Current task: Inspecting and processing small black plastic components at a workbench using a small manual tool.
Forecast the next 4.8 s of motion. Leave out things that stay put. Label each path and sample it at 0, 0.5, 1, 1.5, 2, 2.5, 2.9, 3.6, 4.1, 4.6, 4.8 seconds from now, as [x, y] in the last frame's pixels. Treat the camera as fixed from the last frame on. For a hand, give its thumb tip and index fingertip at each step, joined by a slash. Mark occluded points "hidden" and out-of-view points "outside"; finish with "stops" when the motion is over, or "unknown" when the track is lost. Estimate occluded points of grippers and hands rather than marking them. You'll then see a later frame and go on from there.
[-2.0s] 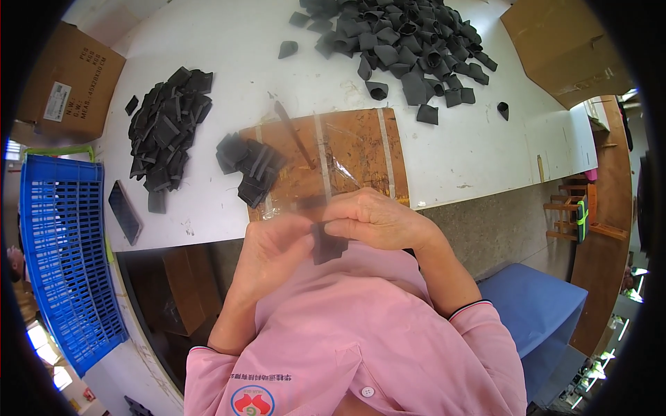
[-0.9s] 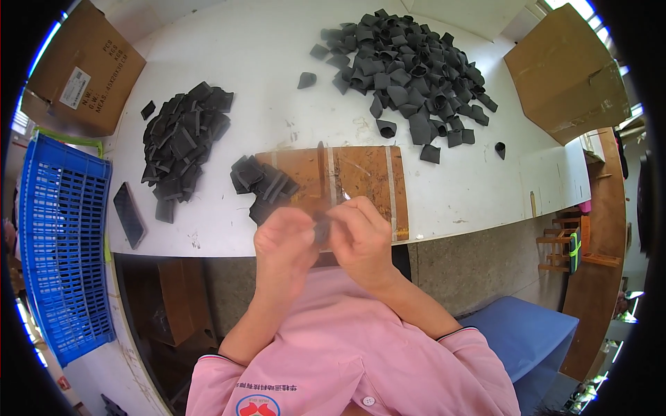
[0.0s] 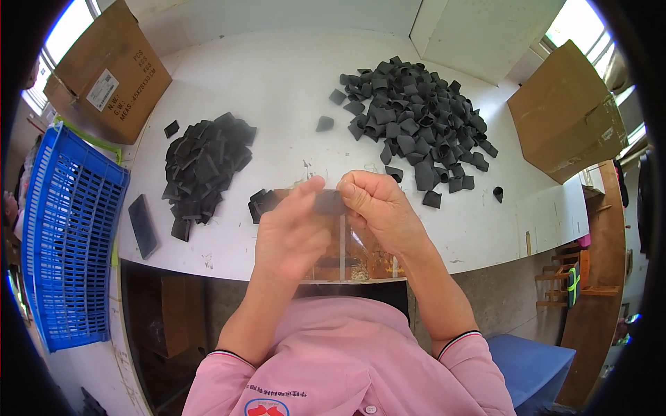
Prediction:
black fabric sleeve piece: [329, 203] [338, 214] [317, 201] [458, 91] hidden hidden hidden hidden hidden hidden hidden
black fabric sleeve piece: hidden hidden hidden hidden [297, 218] [323, 236] [331, 241] [326, 213] [338, 209] [367, 191] [351, 174]
left hand: [308, 202]/[320, 181] [331, 205]/[329, 177] [284, 194]/[294, 195] [295, 213]/[291, 202] [289, 220]/[288, 216] [308, 235]/[310, 237] [315, 241]/[312, 233] [296, 206]/[321, 184] [331, 209]/[329, 176] [345, 178]/[347, 186] [328, 163]/[331, 176]
right hand: [346, 182]/[349, 208] [357, 200]/[361, 191] [346, 210]/[349, 200] [414, 150]/[397, 156] [359, 242]/[353, 250] [331, 256]/[337, 249] [340, 242]/[344, 238] [347, 187]/[346, 213] [343, 210]/[358, 182] [355, 189]/[370, 177] [366, 178]/[386, 165]

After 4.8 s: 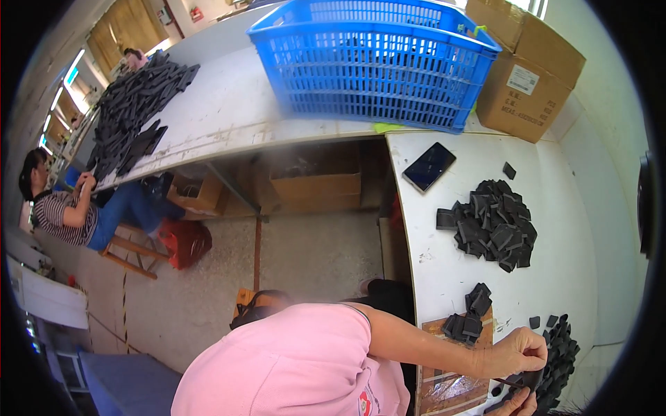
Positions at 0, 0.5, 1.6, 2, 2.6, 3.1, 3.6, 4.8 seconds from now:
black fabric sleeve piece: [528, 379] [530, 384] hidden hidden [529, 397] [515, 401] [548, 400] hidden
small stack of flat black pieces: [463, 329] [463, 329] [463, 329] [463, 329] [463, 329] [463, 329] [473, 329] [479, 338]
left hand: [540, 367]/[532, 371] [536, 374]/[532, 374] [536, 390]/[537, 382] [529, 383]/[528, 378] [519, 394]/[513, 385] [503, 390]/[499, 381] [465, 344]/[477, 338] [454, 352]/[464, 359]
right hand: [523, 387]/[526, 393] [525, 392]/[521, 394] [527, 400]/[515, 408] [521, 406]/[511, 408] [526, 403]/[509, 413] [511, 406]/[504, 406] outside/[522, 412] [449, 383]/[440, 375]

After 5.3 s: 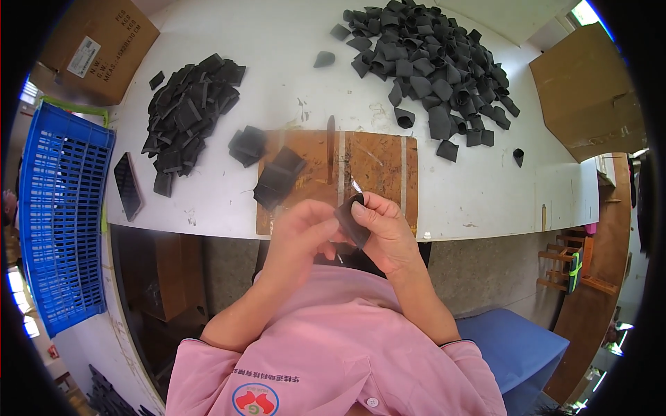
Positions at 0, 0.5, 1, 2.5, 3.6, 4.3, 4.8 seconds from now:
black fabric sleeve piece: [353, 219] [338, 212] [339, 207] [334, 147] [381, 109] [396, 78] [387, 79]
left hand: [331, 219]/[334, 212] [336, 220]/[332, 215] [326, 213]/[324, 194] [313, 138]/[316, 116] [341, 137]/[348, 142] [348, 104]/[346, 146] [337, 113]/[351, 149]
right hand: [357, 205]/[348, 208] [342, 220]/[350, 210] [350, 209]/[345, 205] [328, 164]/[352, 127] [366, 134]/[377, 143] [391, 103]/[387, 115] [377, 107]/[379, 116]

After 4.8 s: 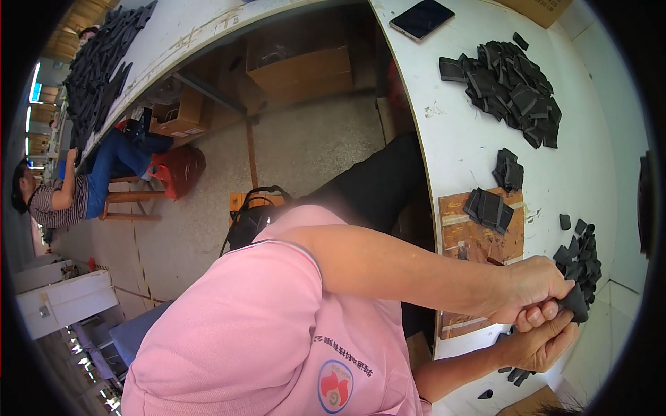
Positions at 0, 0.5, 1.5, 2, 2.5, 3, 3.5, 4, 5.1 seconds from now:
black fabric sleeve piece: [573, 303] [568, 297] hidden hidden hidden hidden [536, 171] [529, 174] [547, 257]
left hand: [570, 287]/[556, 306] [563, 288]/[549, 302] [317, 86]/[313, 76] unknown
right hand: [571, 313]/[563, 311] [568, 309]/[557, 312] [575, 312]/[555, 318] [575, 289]/[555, 297] [565, 306]/[552, 309] [570, 323]/[561, 319] [570, 328]/[571, 316] [507, 338]/[511, 331] [455, 291]/[463, 286]

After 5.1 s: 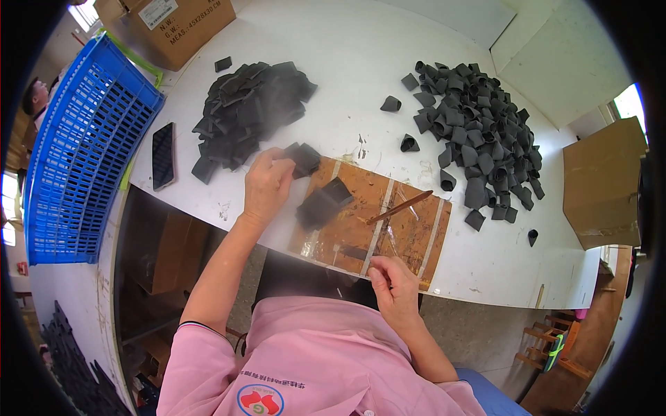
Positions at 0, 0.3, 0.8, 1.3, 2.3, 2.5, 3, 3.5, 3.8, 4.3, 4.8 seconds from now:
black fabric sleeve piece: [291, 156] [295, 158] [299, 179] [368, 266] [365, 266] [369, 267] [419, 209] [401, 206] [400, 204] [392, 186] [393, 199]
left hand: [289, 172]/[291, 165] [297, 163]/[287, 155] [289, 183]/[286, 178] [345, 265]/[351, 257] [358, 266]/[359, 253] [362, 267]/[366, 254] [380, 195]/[393, 185] [377, 191]/[388, 178] [389, 191]/[386, 161] [358, 164]/[368, 176] [397, 204]/[392, 191]
right hand: [376, 272]/[376, 262] [358, 271]/[358, 262] [359, 269]/[359, 258] [377, 249]/[369, 250] [373, 262]/[376, 259] [383, 267]/[375, 265] [440, 183]/[429, 209] [419, 183]/[412, 207] [424, 195]/[425, 195] [402, 213]/[424, 193] [406, 216]/[421, 206]

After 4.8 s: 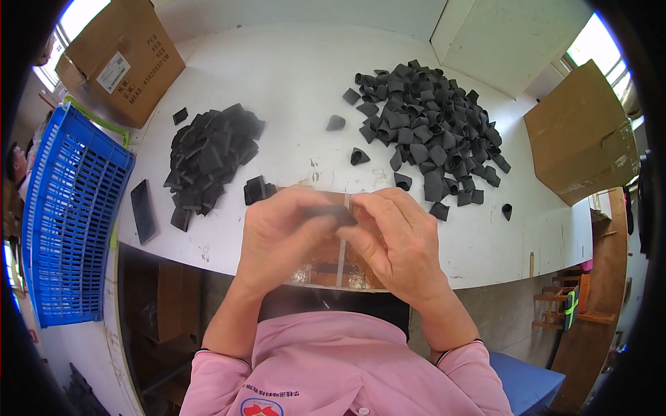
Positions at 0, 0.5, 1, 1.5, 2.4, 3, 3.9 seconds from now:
black fabric sleeve piece: hidden hidden [289, 198] [339, 229] [360, 259] [374, 285] [357, 275]
left hand: [335, 219]/[330, 208] [310, 224]/[304, 213] [290, 211]/[289, 209] [333, 242]/[330, 235] [345, 260]/[347, 252] [361, 274]/[364, 269] [351, 266]/[359, 259]
right hand: [346, 227]/[357, 216] [415, 192]/[398, 194] [344, 257]/[342, 255] [349, 240]/[353, 239] [387, 251]/[372, 242] [391, 271]/[385, 272] [369, 269]/[367, 274]

